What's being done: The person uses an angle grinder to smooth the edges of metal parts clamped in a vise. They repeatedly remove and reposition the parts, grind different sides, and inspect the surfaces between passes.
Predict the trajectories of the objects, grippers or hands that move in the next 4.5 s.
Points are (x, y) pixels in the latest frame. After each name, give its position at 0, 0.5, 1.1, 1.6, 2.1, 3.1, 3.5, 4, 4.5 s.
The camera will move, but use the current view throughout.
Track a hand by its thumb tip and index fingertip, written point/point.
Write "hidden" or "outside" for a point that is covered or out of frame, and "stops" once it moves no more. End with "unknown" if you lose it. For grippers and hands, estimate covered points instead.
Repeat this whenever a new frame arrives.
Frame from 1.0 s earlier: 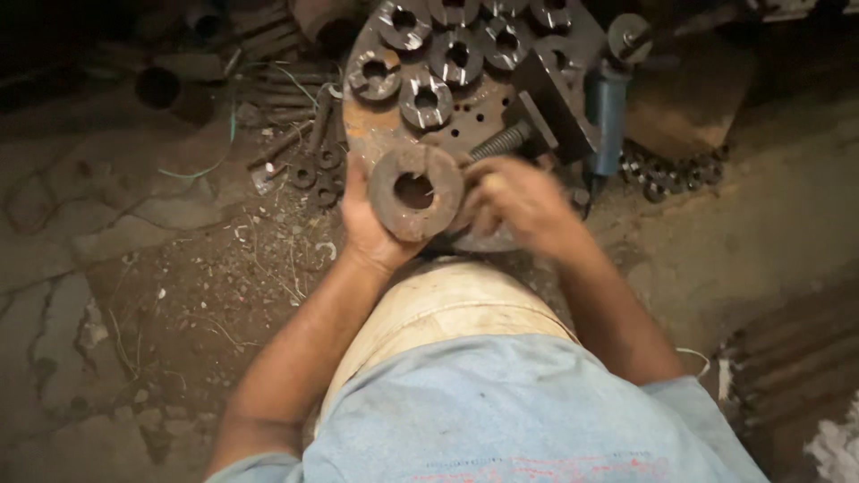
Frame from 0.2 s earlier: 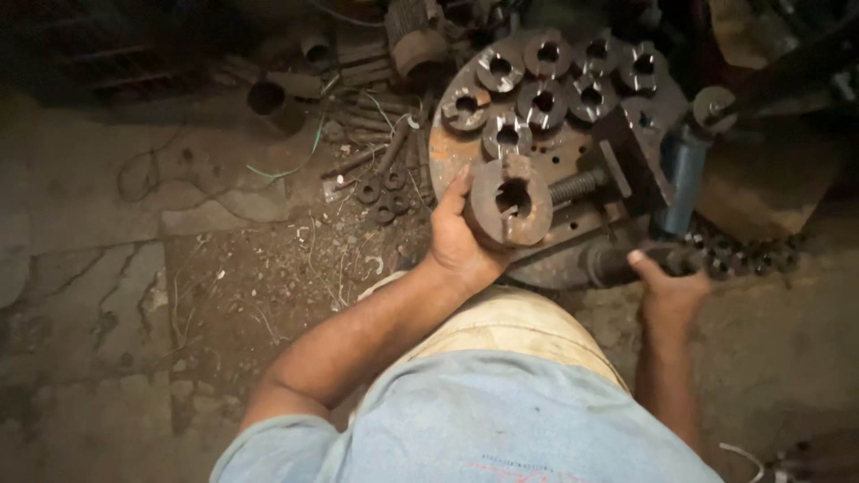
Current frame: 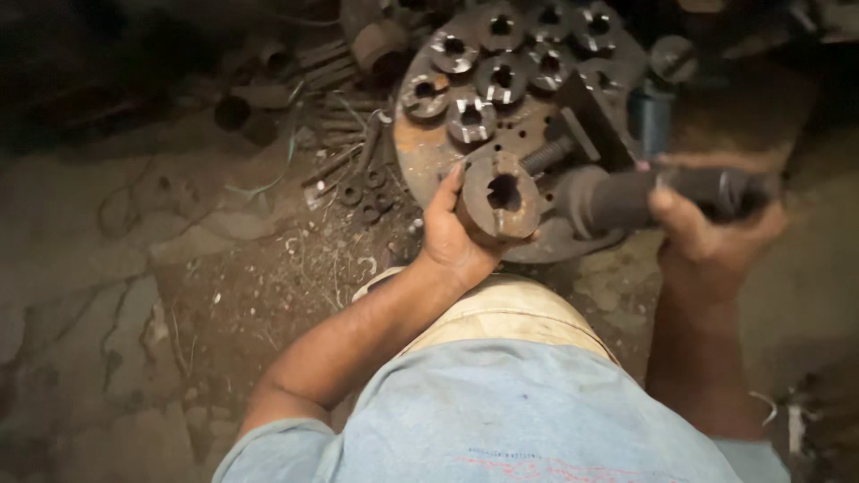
rusty slotted metal ring: (501, 197) (495, 240) (483, 224) (492, 265) (505, 169) (428, 184) (462, 179) (515, 187) (516, 185)
dark stepped metal arbor: (658, 199) (575, 183) (592, 218) (632, 302) (619, 198) (598, 251) (562, 239) hidden hidden
left hand: (452, 166)/(504, 160) (472, 177)/(529, 178) (470, 196)/(503, 166) (501, 318)/(504, 203) (507, 200)/(500, 112) (384, 168)/(414, 153) (406, 156)/(472, 137) (464, 150)/(545, 137) (464, 161)/(517, 154)
right hand: (655, 197)/(683, 176) (554, 187)/(584, 141) (597, 226)/(615, 178) (631, 348)/(628, 253) (641, 234)/(621, 171) (582, 246)/(603, 234) (551, 252)/(580, 215) (534, 222)/(541, 205) (528, 208)/(545, 183)

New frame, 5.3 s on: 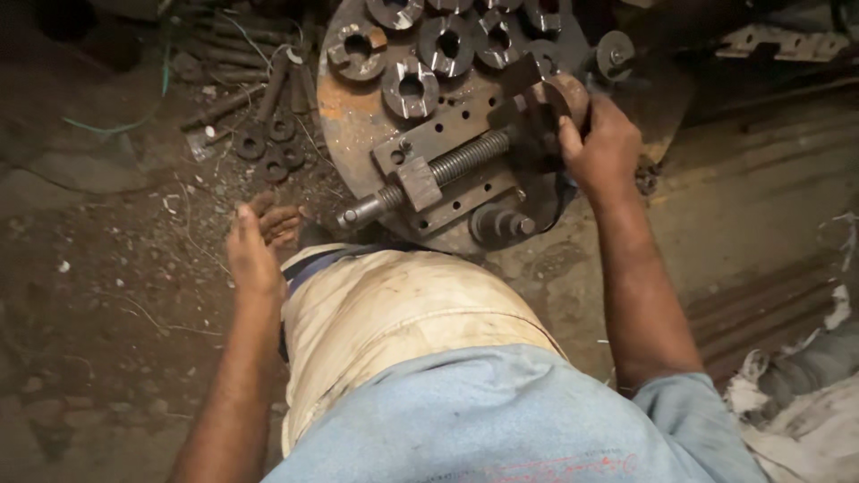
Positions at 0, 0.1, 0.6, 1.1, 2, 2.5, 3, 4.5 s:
steel vise handle rod: hidden hidden hidden hidden (399, 228) (416, 260) (424, 290) (407, 231)
left hand: (243, 207)/(273, 196) (248, 206)/(275, 196) (268, 206)/(289, 202) (319, 171)/(329, 179) (373, 237)/(385, 219) (405, 285)/(414, 270) (428, 315)/(431, 308) (188, 276)/(212, 254)
right hand: (563, 117)/(584, 106) (560, 118)/(581, 100) (551, 129)/(571, 116) (550, 128)/(568, 108) (500, 269)/(503, 229) (398, 299)/(432, 282) (446, 332)/(455, 335) (418, 274)/(427, 266)

